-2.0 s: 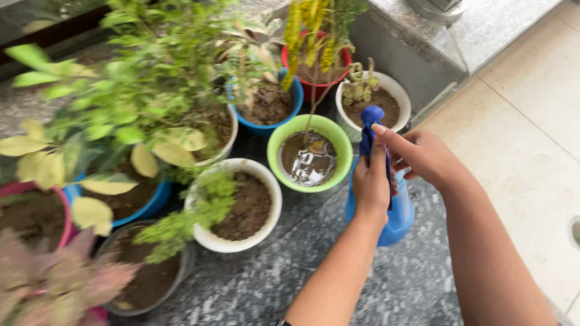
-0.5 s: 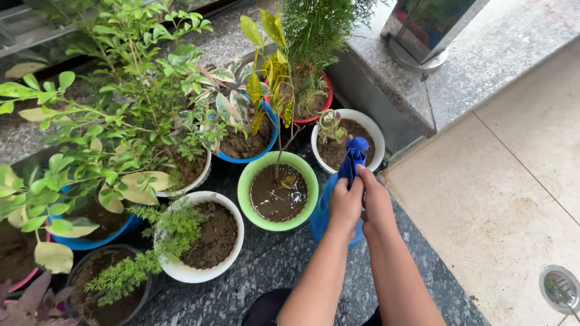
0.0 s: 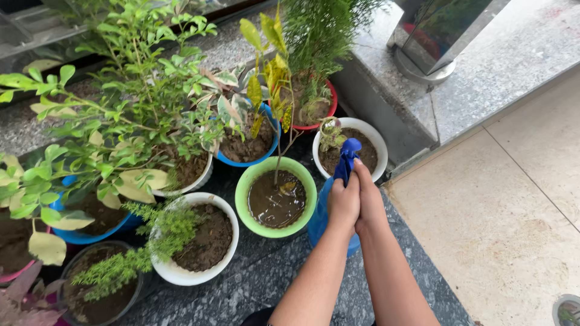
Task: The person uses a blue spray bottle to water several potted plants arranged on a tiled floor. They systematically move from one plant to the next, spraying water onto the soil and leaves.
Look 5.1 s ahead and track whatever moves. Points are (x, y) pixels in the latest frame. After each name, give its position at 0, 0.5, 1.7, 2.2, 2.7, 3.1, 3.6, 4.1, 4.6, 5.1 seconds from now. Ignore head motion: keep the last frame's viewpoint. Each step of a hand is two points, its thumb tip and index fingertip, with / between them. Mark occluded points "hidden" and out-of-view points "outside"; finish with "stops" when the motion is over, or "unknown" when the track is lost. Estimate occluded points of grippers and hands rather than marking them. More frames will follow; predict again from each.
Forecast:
left hand: (355, 169)/(354, 185) (357, 170)/(358, 187) (351, 171)/(355, 187) (353, 172)/(356, 180) (356, 171)/(360, 182) (363, 168)/(366, 182) (359, 167)/(361, 182) (361, 172)/(364, 184) (363, 175)/(366, 185) (365, 172)/(369, 183)
right hand: (360, 162)/(345, 172) (362, 162)/(348, 172) (356, 164)/(344, 173) (354, 166)/(344, 179) (358, 166)/(349, 177) (368, 162)/(354, 172) (364, 161)/(350, 170) (365, 163)/(352, 174) (366, 168)/(356, 175) (367, 163)/(359, 174)

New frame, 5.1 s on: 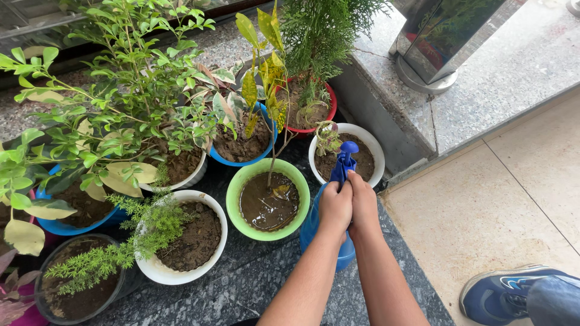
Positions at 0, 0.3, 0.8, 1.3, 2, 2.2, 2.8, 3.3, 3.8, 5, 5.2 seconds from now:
right hand: (352, 171)/(344, 181) (357, 167)/(343, 178) (350, 172)/(341, 181) (351, 169)/(342, 180) (349, 170)/(341, 179) (352, 165)/(339, 175) (350, 166)/(341, 177) (352, 166)/(342, 178) (359, 163)/(346, 177) stops

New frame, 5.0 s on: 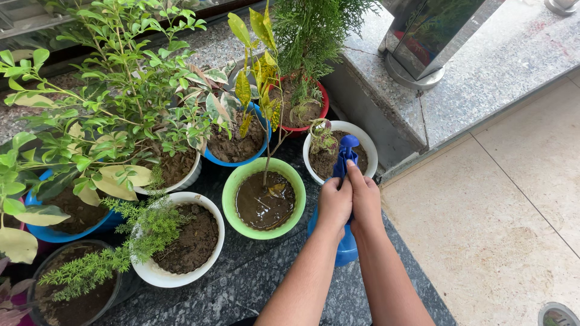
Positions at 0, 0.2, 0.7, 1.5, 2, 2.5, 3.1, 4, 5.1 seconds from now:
blue spray bottle: (337, 205) (336, 203) (337, 203) (342, 204) (339, 174) (317, 154) (317, 151) (316, 152) (312, 153)
left hand: (350, 175)/(356, 188) (351, 171)/(356, 189) (351, 169)/(358, 189) (349, 171)/(335, 174) (347, 164)/(323, 154) (342, 167)/(285, 153) (346, 180)/(288, 151) (344, 180)/(286, 152) (340, 179)/(283, 155)
right hand: (353, 163)/(344, 176) (356, 161)/(344, 175) (358, 161)/(343, 176) (353, 163)/(341, 176) (363, 115)/(352, 141) (321, 84)/(317, 104) (324, 82)/(320, 110) (317, 81)/(316, 113) (307, 91)/(306, 116)

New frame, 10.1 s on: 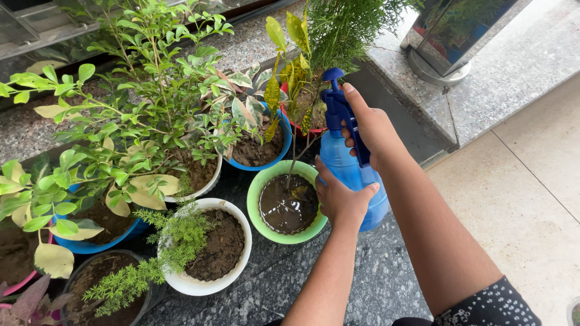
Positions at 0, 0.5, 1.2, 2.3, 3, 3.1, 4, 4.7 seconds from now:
blue spray bottle: (348, 159) (354, 172) (365, 201) (352, 182) (357, 176) stops
left hand: (377, 188)/(314, 159) (358, 168)/(313, 143) (344, 143)/(349, 171) (331, 138)/(342, 154) (330, 126)/(345, 143) (327, 124)/(343, 144) (321, 121)/(339, 144) (334, 124)/(348, 147)
right hand: (348, 88)/(345, 125) (359, 100)/(353, 134) (366, 148)/(347, 174) (363, 169)/(354, 178) (354, 167)/(345, 167) (353, 168)/(345, 167) (349, 173)/(343, 167) (378, 159)/(371, 161)

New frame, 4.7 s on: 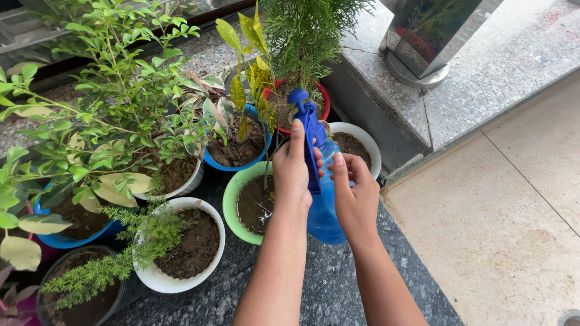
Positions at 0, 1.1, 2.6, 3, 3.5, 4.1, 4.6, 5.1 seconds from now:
blue spray bottle: (322, 174) (223, 237) (188, 208) (186, 213) (184, 214) (157, 217) stops
left hand: (295, 123)/(312, 146) (207, 169)/(228, 190) (172, 136)/(190, 163) (174, 139)/(191, 165) (182, 143)/(195, 163) (188, 152)/(194, 175) (184, 150)/(189, 176) (184, 149)/(189, 175)
right hand: (338, 156)/(335, 159) (211, 172)/(223, 200) (169, 247)/(228, 197) (162, 248)/(221, 196) (161, 246)/(217, 197) (187, 150)/(186, 178) (173, 150)/(181, 179) (175, 148)/(182, 177)

